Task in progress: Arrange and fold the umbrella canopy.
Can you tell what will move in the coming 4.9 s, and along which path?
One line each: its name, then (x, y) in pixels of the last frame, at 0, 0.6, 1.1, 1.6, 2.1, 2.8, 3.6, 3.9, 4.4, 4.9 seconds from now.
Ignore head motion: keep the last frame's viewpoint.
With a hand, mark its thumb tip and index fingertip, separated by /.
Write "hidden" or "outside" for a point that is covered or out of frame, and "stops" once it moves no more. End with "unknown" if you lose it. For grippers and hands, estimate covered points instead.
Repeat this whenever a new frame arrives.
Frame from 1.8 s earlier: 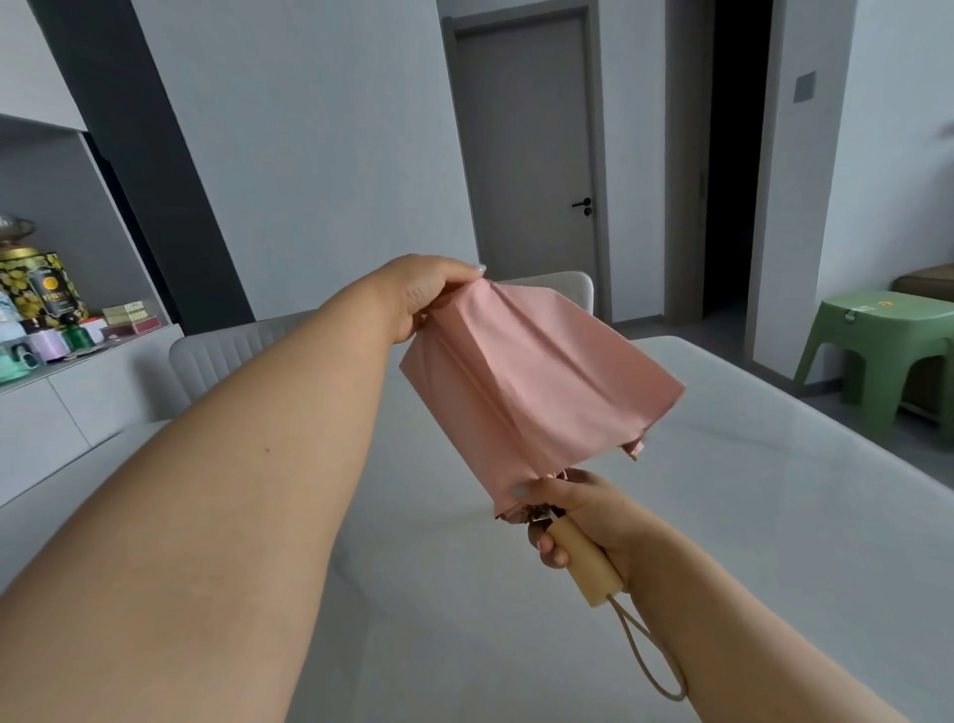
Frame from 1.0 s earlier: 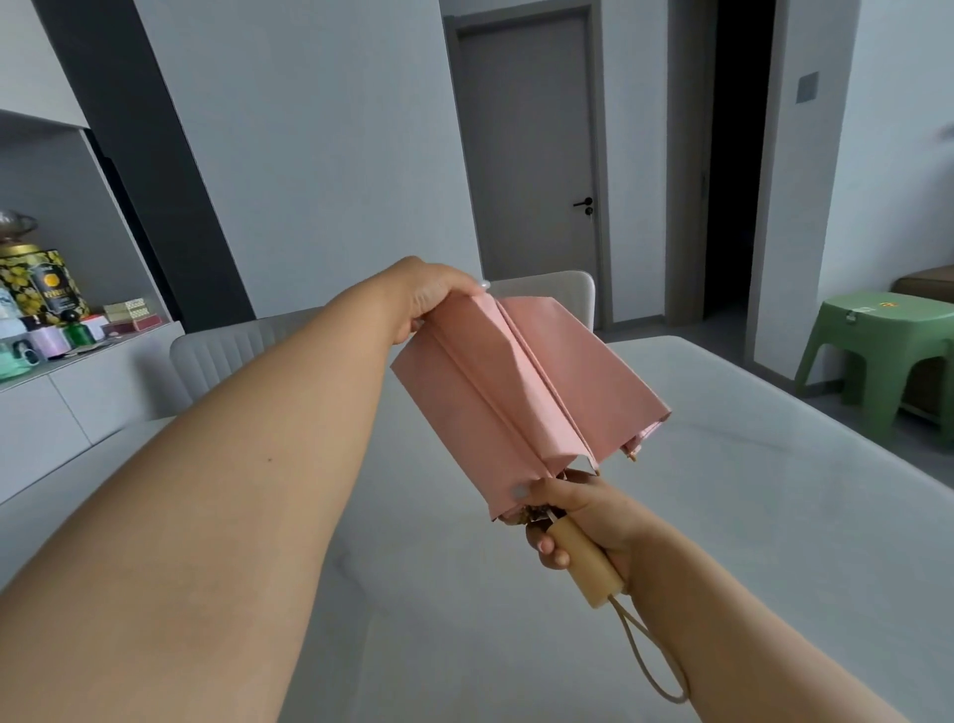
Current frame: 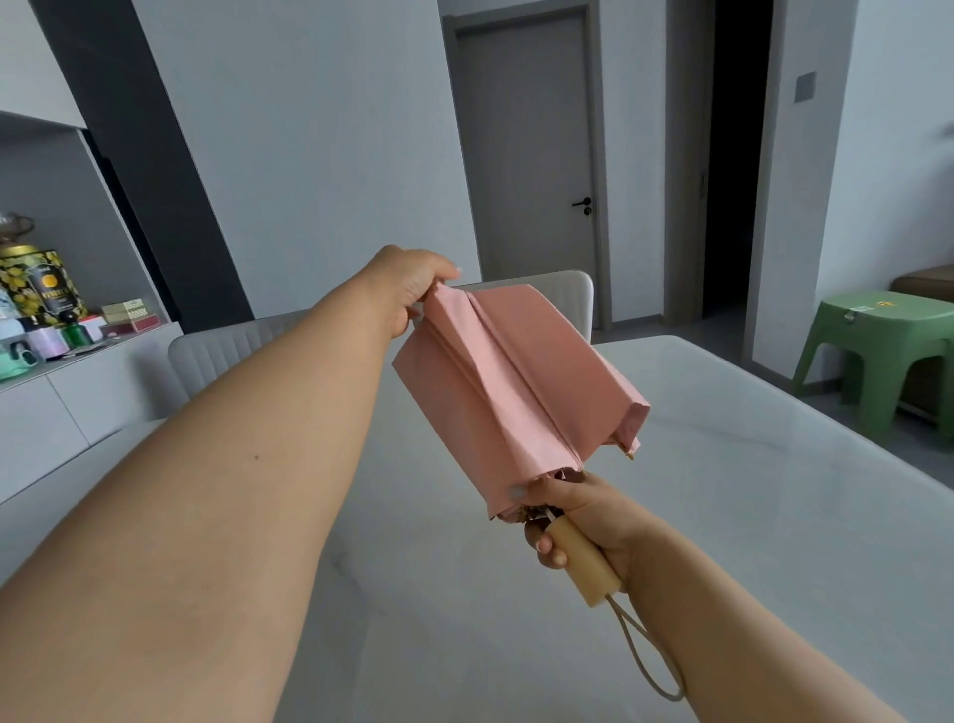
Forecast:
pink folding umbrella: (519, 411) (521, 408) (572, 398) (588, 391) (574, 398) (532, 403) (526, 405) stops
left hand: (462, 275)/(452, 276) (440, 249)/(437, 253) (597, 417)/(561, 415) (600, 385)/(560, 431) (541, 319)/(532, 356) (494, 269)/(477, 282) (471, 274)/(455, 291) (471, 284)/(461, 300) (481, 298)/(467, 308) (471, 262)/(450, 299)
right hand: (509, 503)/(510, 501) (513, 498)/(513, 493) (536, 469)/(532, 480) (543, 474)/(544, 484) (540, 481)/(537, 477) (522, 497)/(519, 491) (521, 502)/(514, 496) stops

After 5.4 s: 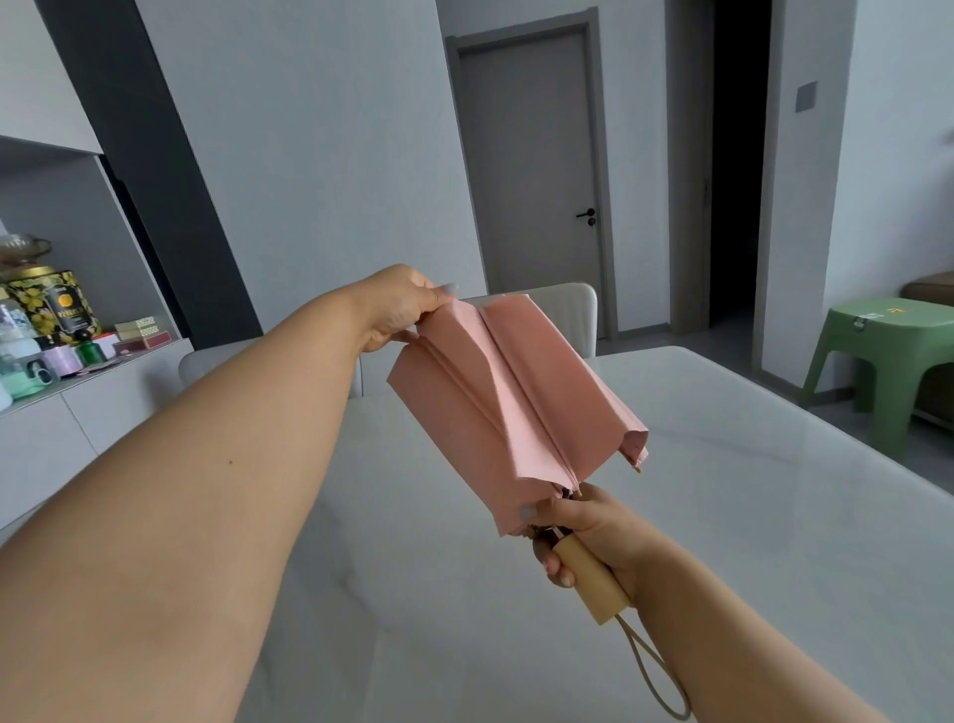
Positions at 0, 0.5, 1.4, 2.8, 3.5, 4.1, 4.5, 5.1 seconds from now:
pink folding umbrella: (522, 425) (524, 424) (530, 423) (531, 417) (531, 413) (550, 421) (545, 415) (537, 412)
left hand: (457, 290)/(454, 313) (458, 289)/(448, 312) (427, 334)/(429, 332) (425, 311)/(433, 314) (444, 297)/(428, 325) (544, 478)/(545, 512) (454, 307)/(452, 315) (452, 287)/(442, 316)
right hand: (521, 524)/(518, 516) (523, 521)/(520, 512) (562, 467)/(522, 507) (529, 493)/(523, 512) (521, 487)/(522, 499) (533, 475)/(532, 498) (530, 482)/(535, 495) (527, 485)/(533, 493)

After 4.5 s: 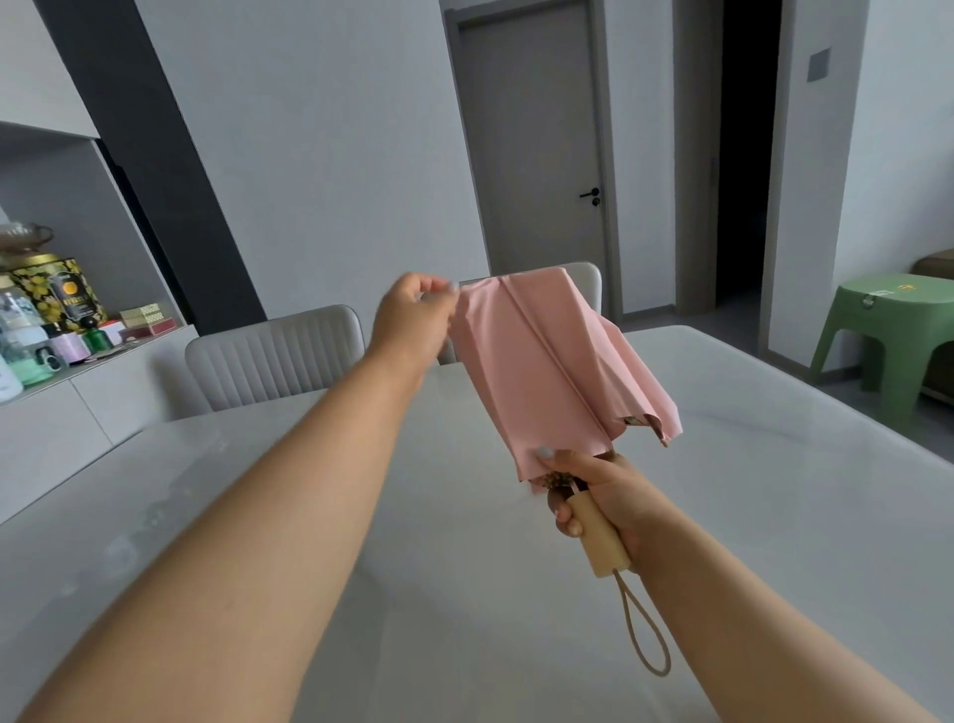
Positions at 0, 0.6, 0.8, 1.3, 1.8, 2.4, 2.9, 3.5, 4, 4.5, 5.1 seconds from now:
pink folding umbrella: (549, 391) (541, 388) (538, 390) (530, 399) (532, 399) (520, 405) (517, 410) (518, 407) (516, 406) (514, 408) (509, 410)
left hand: (456, 284)/(454, 292) (454, 264)/(444, 294) (450, 268)/(441, 296) (453, 293)/(442, 308) (434, 306)/(429, 308) (438, 278)/(431, 291) (445, 282)/(434, 287) (444, 325)/(445, 279) (449, 323)/(448, 292) (432, 321)/(431, 292) (429, 323)/(423, 291)
right hand: (534, 457)/(539, 470) (531, 459)/(537, 468) (529, 464)/(533, 472) (522, 477)/(529, 484) (526, 478)/(533, 484) (524, 489)/(529, 500) (546, 452)/(522, 503) (551, 451)/(523, 497) (546, 453)/(521, 503) (523, 470)/(522, 501) (520, 486)/(518, 506)

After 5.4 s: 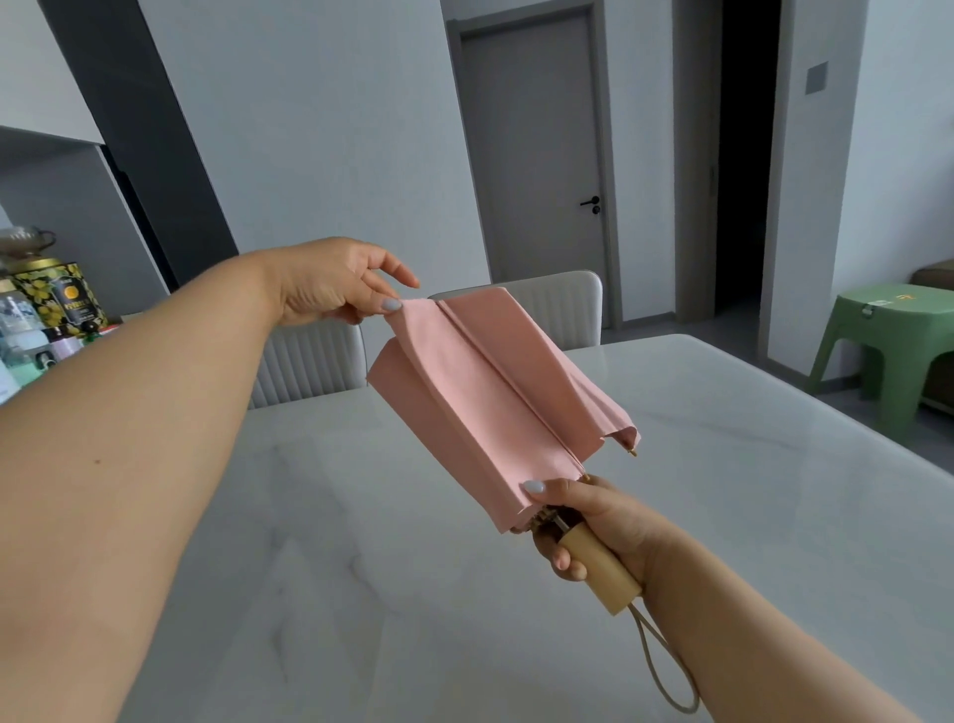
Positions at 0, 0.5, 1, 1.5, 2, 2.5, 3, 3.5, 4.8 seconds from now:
pink folding umbrella: (508, 420) (526, 413) (530, 414) (541, 397) (542, 388) (549, 398) (531, 412) (538, 407) (549, 406)
left hand: (395, 310)/(414, 295) (430, 324)/(423, 320) (401, 340)/(385, 314) (483, 337)/(467, 362) (481, 331)/(513, 355) (474, 328)/(459, 350) (493, 237)/(493, 284) (481, 254)/(478, 284) (519, 307)/(507, 334)
right hand: (524, 500)/(518, 517) (526, 467)/(526, 495) (514, 469)/(523, 494) (535, 452)/(524, 487) (531, 465)/(490, 476) (538, 482)/(536, 481) (524, 502)/(529, 504) (524, 502)/(528, 500) (528, 496)/(525, 493)

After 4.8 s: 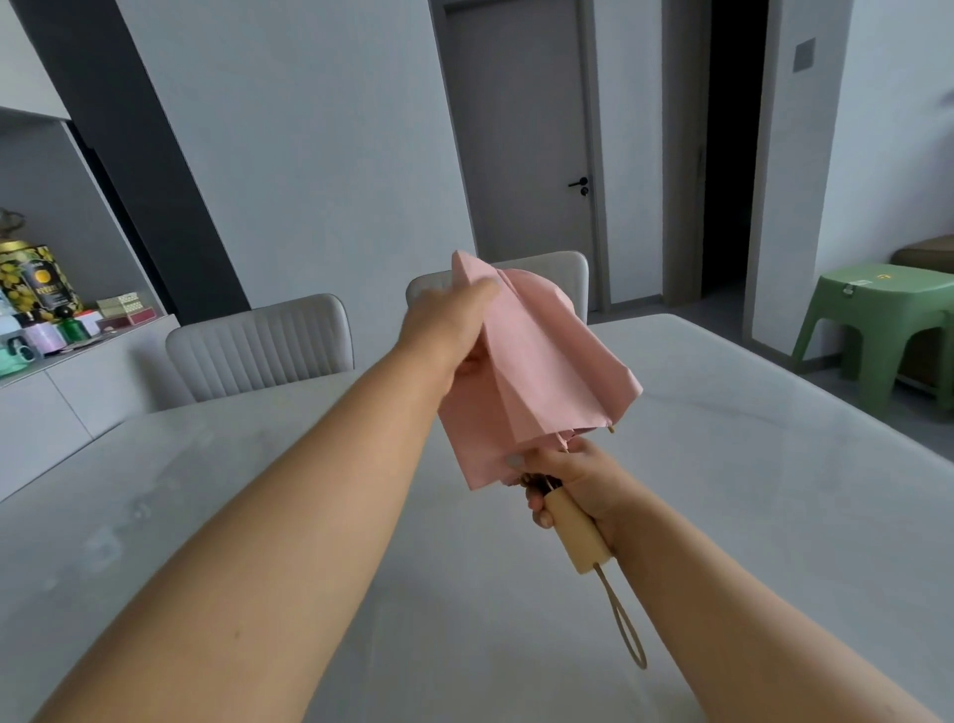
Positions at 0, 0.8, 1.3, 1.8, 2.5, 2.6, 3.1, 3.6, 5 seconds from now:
pink folding umbrella: (531, 382) (517, 380) (521, 363) (513, 374) (513, 378) (510, 386) (516, 385) (509, 367) (498, 386)
left hand: (501, 283)/(489, 311) (443, 356)/(454, 386) (463, 338)/(469, 377) (426, 261)/(427, 281) (428, 287)/(417, 305) (409, 301)/(403, 306) (470, 311)/(448, 295) (462, 305)/(492, 321) (461, 253)/(458, 261)
right hand: (510, 470)/(507, 468) (516, 431)/(510, 440) (524, 434)/(518, 442) (526, 440)/(522, 453) (529, 444)/(531, 447) (519, 450)/(522, 454) (508, 450)/(509, 462) (511, 448)/(496, 429) (502, 480)/(515, 470)

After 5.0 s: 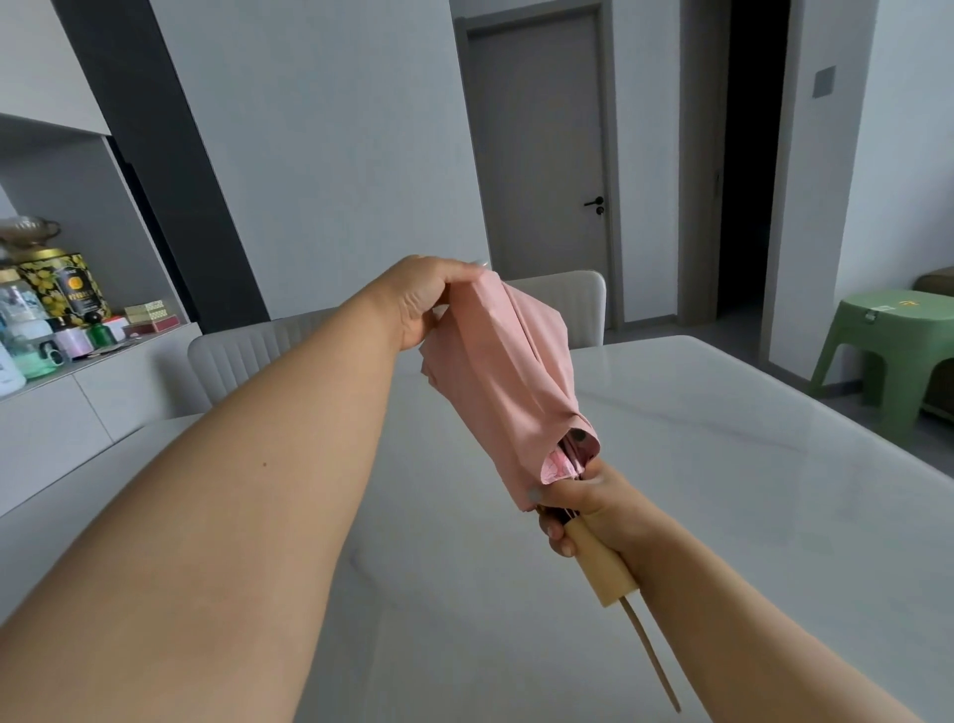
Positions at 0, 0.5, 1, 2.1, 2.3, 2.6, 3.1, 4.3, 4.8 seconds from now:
pink folding umbrella: (520, 405) (550, 403) (544, 403) (556, 409) (552, 405) (549, 404) (537, 409) (556, 400) (552, 401)
left hand: (487, 273)/(484, 281) (557, 375)/(539, 406) (531, 425)/(530, 430) (511, 458)/(509, 472) (496, 435)/(498, 459) (491, 387)/(489, 428) (459, 307)/(440, 347) (523, 335)/(498, 315) (534, 335)/(474, 313)
right hand: (523, 501)/(536, 492) (514, 473)/(538, 466) (615, 404)/(520, 452) (601, 406)/(544, 461) (596, 410)/(550, 452) (592, 407)/(547, 451) (575, 420)/(553, 427) (571, 412)/(543, 442) (587, 407)/(521, 478)

